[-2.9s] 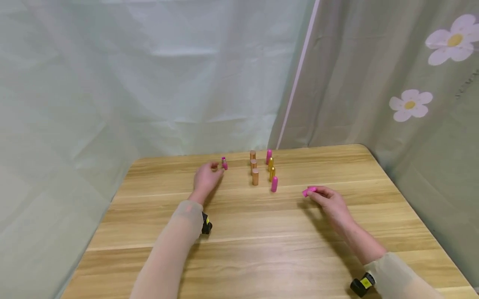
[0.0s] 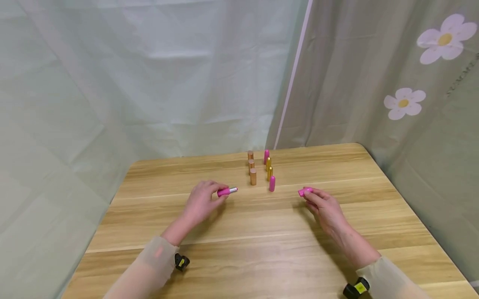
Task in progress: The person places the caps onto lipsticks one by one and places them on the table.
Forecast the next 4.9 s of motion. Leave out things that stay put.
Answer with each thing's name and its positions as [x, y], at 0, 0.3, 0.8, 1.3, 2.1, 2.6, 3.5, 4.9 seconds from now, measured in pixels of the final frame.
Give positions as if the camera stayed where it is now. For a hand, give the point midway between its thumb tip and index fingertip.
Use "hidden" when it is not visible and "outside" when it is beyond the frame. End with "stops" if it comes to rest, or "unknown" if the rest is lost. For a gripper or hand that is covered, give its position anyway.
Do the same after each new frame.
pink lipstick base with silver tube: [227, 192] [233, 193] [252, 196] [259, 199] [259, 200] [260, 201] [260, 202] [255, 195]
pink lipstick cap: [305, 191] [304, 191] [288, 193] [278, 197] [271, 199] [272, 199] [272, 200] [256, 189]
left hand: [220, 193] [224, 195] [244, 199] [252, 202] [254, 203] [255, 203] [255, 204] [248, 194]
right hand: [296, 192] [294, 191] [280, 195] [269, 197] [262, 199] [261, 200] [261, 201] [276, 194]

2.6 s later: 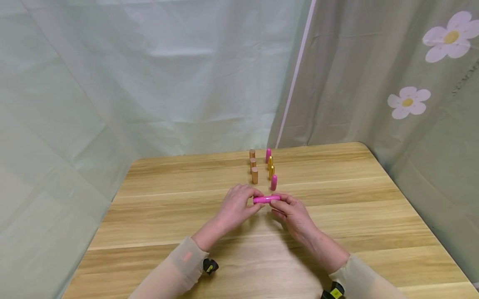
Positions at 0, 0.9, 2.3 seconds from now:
pink lipstick cap: [273, 199] [274, 199] [257, 188]
left hand: [256, 203] [256, 203] [250, 193]
right hand: [263, 199] [263, 201] [277, 193]

